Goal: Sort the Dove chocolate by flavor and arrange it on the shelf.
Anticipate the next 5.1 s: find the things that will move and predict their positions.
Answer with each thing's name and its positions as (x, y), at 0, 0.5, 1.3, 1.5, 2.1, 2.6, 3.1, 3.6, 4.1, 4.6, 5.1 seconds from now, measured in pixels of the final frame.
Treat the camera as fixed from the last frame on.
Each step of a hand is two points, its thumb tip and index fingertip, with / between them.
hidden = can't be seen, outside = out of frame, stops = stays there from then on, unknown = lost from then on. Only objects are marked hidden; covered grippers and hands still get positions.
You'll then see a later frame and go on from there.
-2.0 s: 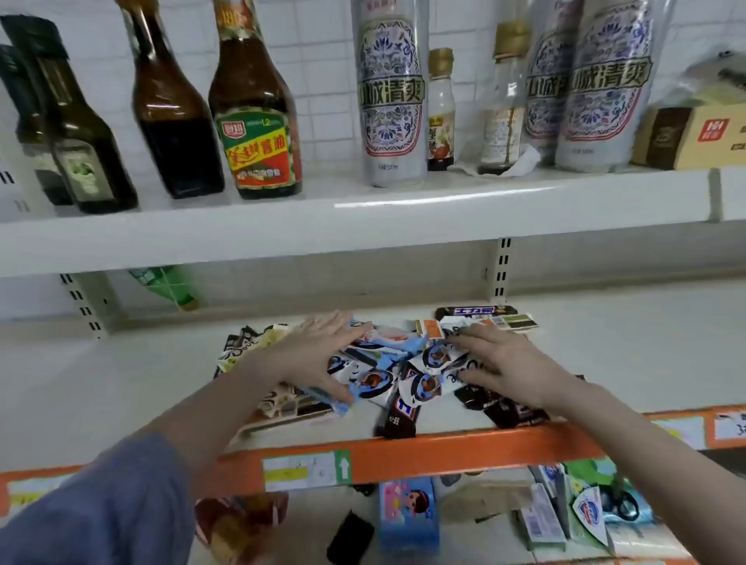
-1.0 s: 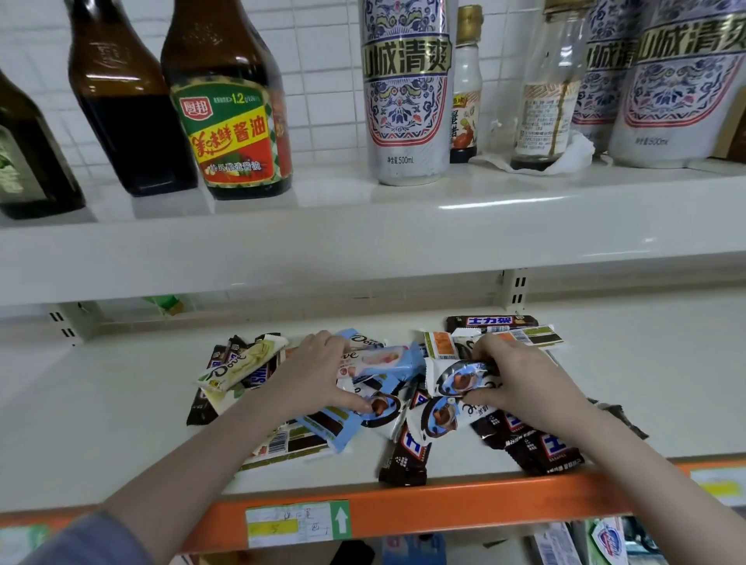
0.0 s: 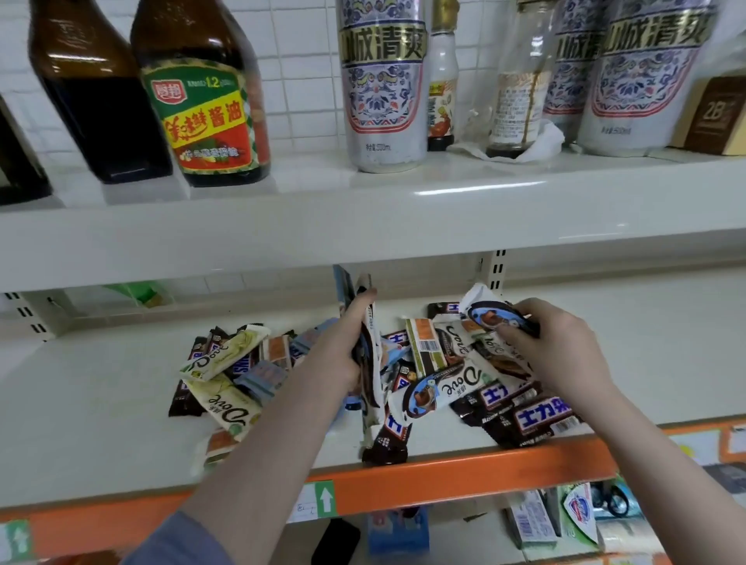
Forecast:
white and blue Dove bar: (507, 332) (729, 339) (740, 332) (705, 336) (706, 354) (623, 320) (541, 297) (531, 293) (542, 291) stops
white and blue Dove bar: (372, 379) (603, 371) (686, 371) (679, 371) (660, 373) (644, 377) (625, 381) (617, 376) (633, 362) (719, 357) (736, 302)
white and blue Dove bar: (368, 326) (578, 329) (660, 330) (652, 331) (628, 326) (614, 334) (590, 336) (582, 333) (573, 319) (616, 311) (653, 334)
light blue and pink Dove bar: (345, 294) (547, 303) (648, 307) (634, 307) (615, 303) (603, 317) (573, 321) (561, 318) (549, 310) (594, 304) (619, 309)
left hand: (385, 292)/(380, 310) (566, 285)/(588, 302) (637, 295)/(681, 324) (629, 293)/(666, 320) (625, 286)/(625, 314) (594, 295)/(623, 324) (574, 298)/(591, 327) (567, 299)/(586, 328) (588, 283)/(578, 310) (639, 290)/(621, 311) (677, 317)/(640, 316)
right hand: (498, 319)/(507, 308) (729, 321)/(728, 320) outside (733, 330)/outside outside/(710, 326) (662, 328)/(644, 310) (574, 298)/(573, 298) (564, 292)/(561, 293) (681, 314)/(676, 324) (740, 360)/(729, 346) (740, 325)/(724, 311)

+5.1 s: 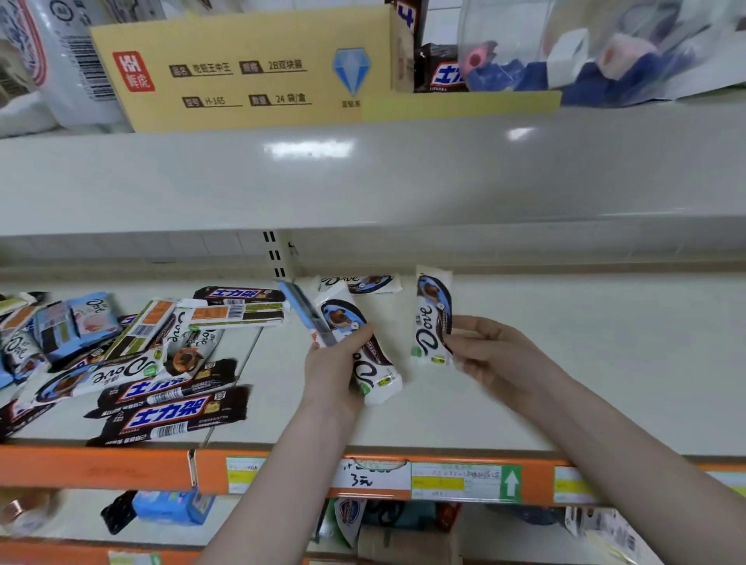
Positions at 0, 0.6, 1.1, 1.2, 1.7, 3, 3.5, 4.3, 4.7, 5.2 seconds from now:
white and blue Dove bar: (434, 317) (426, 319) (394, 338) (383, 332) (362, 289) stops
white and blue Dove bar: (358, 344) (363, 343) (323, 352) (308, 346) (273, 339) (297, 334) (333, 348) (343, 369) (330, 352) (349, 331)
light blue and pink Dove bar: (305, 312) (317, 307) (278, 315) (259, 315) (216, 318) (246, 318) (275, 332) (279, 347) (228, 336) (238, 332)
left hand: (377, 327)/(368, 321) (387, 334)/(384, 320) (345, 343)/(345, 332) (329, 334)/(331, 329) (286, 328)/(288, 325) (302, 329)/(301, 325) (337, 339)/(336, 336) (334, 378)/(332, 373) (288, 357)/(274, 354) (285, 323)/(279, 336)
right hand: (443, 344)/(434, 326) (448, 318)/(442, 307) (417, 362)/(402, 323) (409, 354)/(398, 318) (373, 301)/(375, 276) (377, 298)/(372, 278) (364, 370)/(358, 350) (374, 335)/(374, 329) (364, 361)/(354, 337) (371, 359)/(370, 314)

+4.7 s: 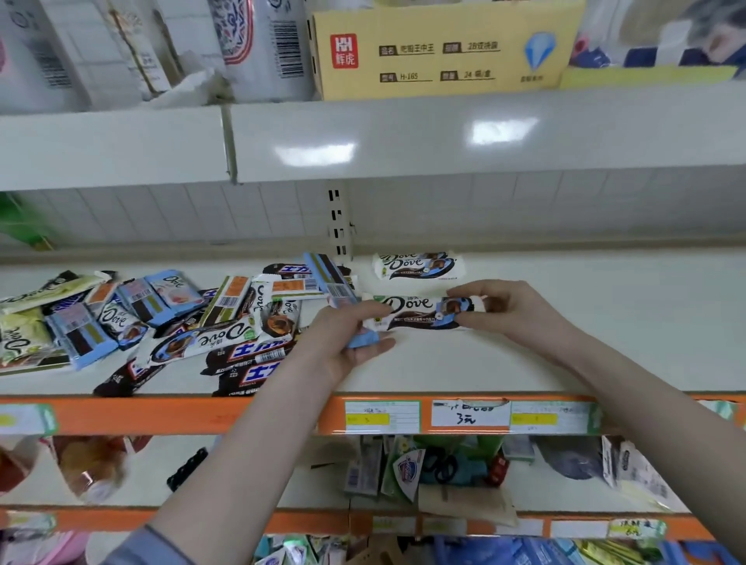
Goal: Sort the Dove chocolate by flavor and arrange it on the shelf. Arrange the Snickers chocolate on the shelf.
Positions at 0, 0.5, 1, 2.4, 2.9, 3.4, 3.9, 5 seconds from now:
white and blue Dove bar: (427, 311) (430, 296) (421, 278) stops
light blue and pink Dove bar: (339, 296) (343, 294) (333, 289) (516, 334) (597, 321) (543, 261) (509, 259) (509, 259)
left hand: (393, 314)/(382, 312) (384, 286)/(382, 296) (325, 255)/(359, 295) (501, 341)/(506, 315) (577, 318)/(585, 303) (500, 308)/(481, 300) (502, 319)/(477, 319) (265, 363)/(238, 330)
right hand: (456, 318)/(447, 298) (455, 319)/(451, 281) (442, 291)/(434, 263) (566, 322)/(545, 306) (636, 343)/(614, 311) (571, 269)/(566, 257) (540, 260)/(528, 249) (355, 339)/(358, 318)

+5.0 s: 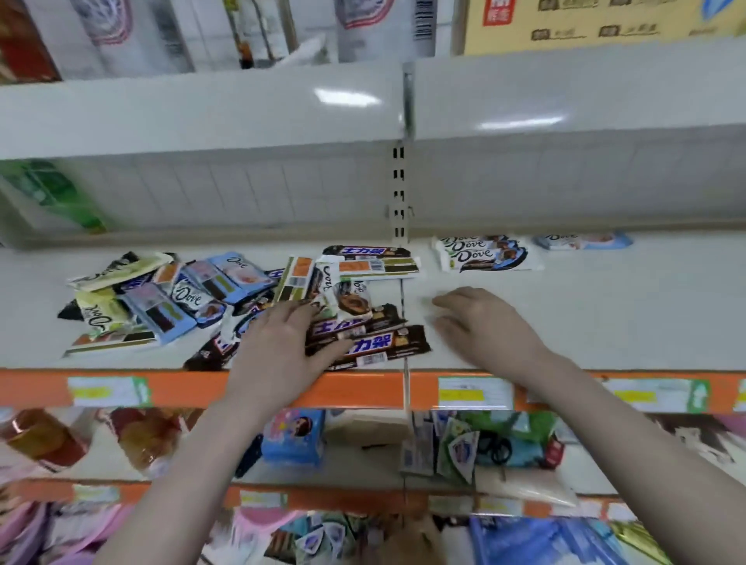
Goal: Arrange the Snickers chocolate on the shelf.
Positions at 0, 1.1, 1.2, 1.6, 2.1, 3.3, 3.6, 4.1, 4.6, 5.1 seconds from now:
white and brown Dove bar: (371, 267) (365, 267) (365, 269) (383, 277) (416, 294) (391, 301) (388, 321) (517, 323) (737, 304) outside
brown Snickers bar: (373, 346) (373, 346) (373, 346) (373, 346) (370, 336) (290, 305) (274, 316) (408, 323) (650, 298) (694, 281)
brown Snickers bars: (352, 324) (352, 324) (352, 324) (352, 324) hidden (275, 305) (260, 310) (386, 304) (624, 286) (669, 264)
left hand: (358, 338)/(316, 308) (368, 354)/(345, 302) (368, 353)/(342, 301) (367, 352)/(347, 292) (359, 347)/(365, 296) (288, 332)/(272, 322) (299, 333)/(288, 326) (438, 319)/(425, 307) (670, 310)/(660, 293) (711, 286)/(702, 271)
right hand: (437, 317)/(434, 298) (375, 266)/(379, 254) (373, 269)/(380, 254) (378, 284)/(396, 273) (415, 293)/(420, 286) (405, 315)/(408, 302) (378, 338)/(386, 316) (507, 357)/(517, 301) (740, 341)/(723, 279) outside

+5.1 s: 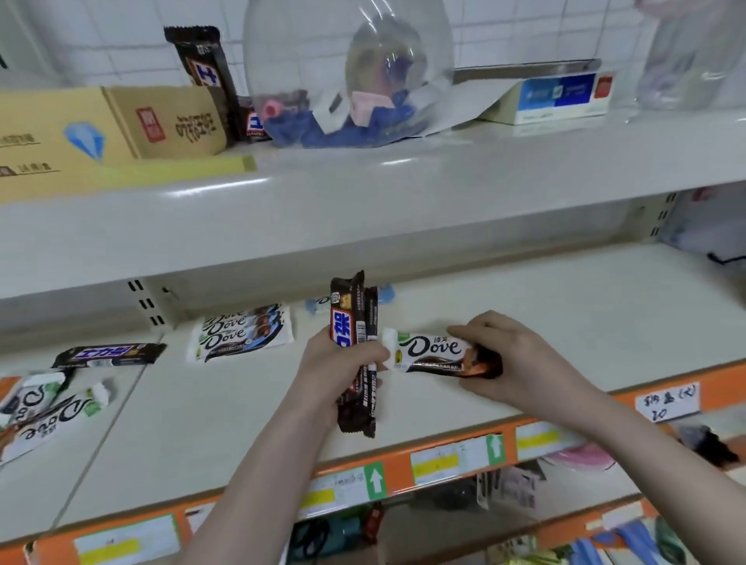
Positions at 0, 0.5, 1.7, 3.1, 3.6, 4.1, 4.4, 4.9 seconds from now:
white and brown Dove bar: (443, 353) (500, 289) (435, 284) (448, 283) stops
brown Snickers bar: (366, 355) (420, 337) (425, 351) (531, 328) (527, 271) (507, 272) (513, 271) (516, 268)
brown Snickers bars: (346, 340) (411, 322) (413, 340) (497, 321) (491, 324) (498, 322) (503, 325) (548, 324)
left hand: (388, 355)/(378, 341) (434, 317)/(428, 317) (440, 342)/(429, 329) (504, 318)/(488, 317) (468, 303)/(473, 313) (457, 300)/(478, 313) (480, 310)/(486, 319) (539, 326)/(527, 330)
right hand: (460, 380)/(446, 327) (513, 297)/(501, 269) (448, 276)/(440, 274) (557, 333)/(539, 310) (548, 276)/(544, 267) (530, 273)/(526, 269) (532, 261)/(520, 249) (532, 297)/(532, 293)

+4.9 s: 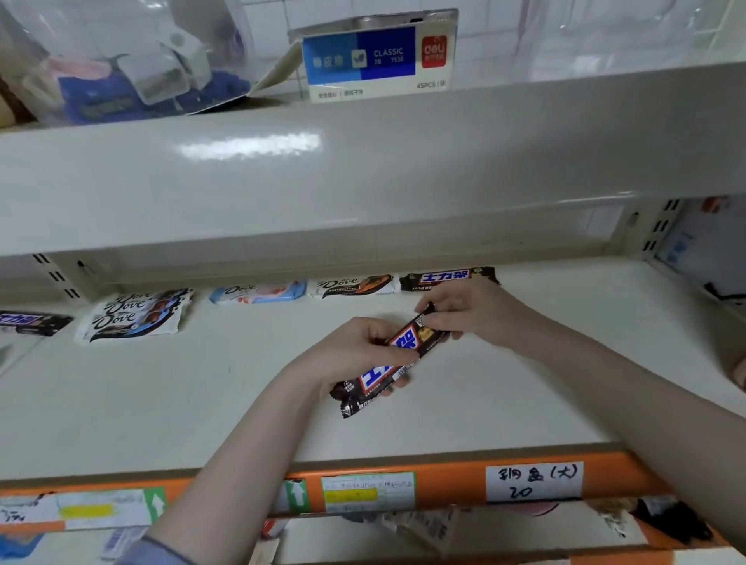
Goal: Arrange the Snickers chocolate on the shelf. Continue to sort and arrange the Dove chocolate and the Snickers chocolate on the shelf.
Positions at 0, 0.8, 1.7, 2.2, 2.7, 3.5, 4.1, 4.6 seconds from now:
brown Snickers bars: (390, 361) (460, 307) (459, 285) (452, 286) (376, 319) hidden hidden hidden
brown Snickers bar: (29, 322) (29, 322) (29, 322) (29, 322) (29, 322) (29, 322) (30, 322) (20, 341)
left hand: (416, 356)/(414, 356) (435, 324)/(431, 296) (424, 304)/(418, 286) (401, 309)/(394, 283) (108, 413)/(88, 369) outside outside outside
right hand: (422, 318)/(417, 315) (490, 319)/(479, 289) (479, 291)/(469, 271) (480, 287)/(475, 271) (211, 400)/(229, 358) (4, 345)/(26, 328) (21, 331)/(44, 323) outside/(27, 346)

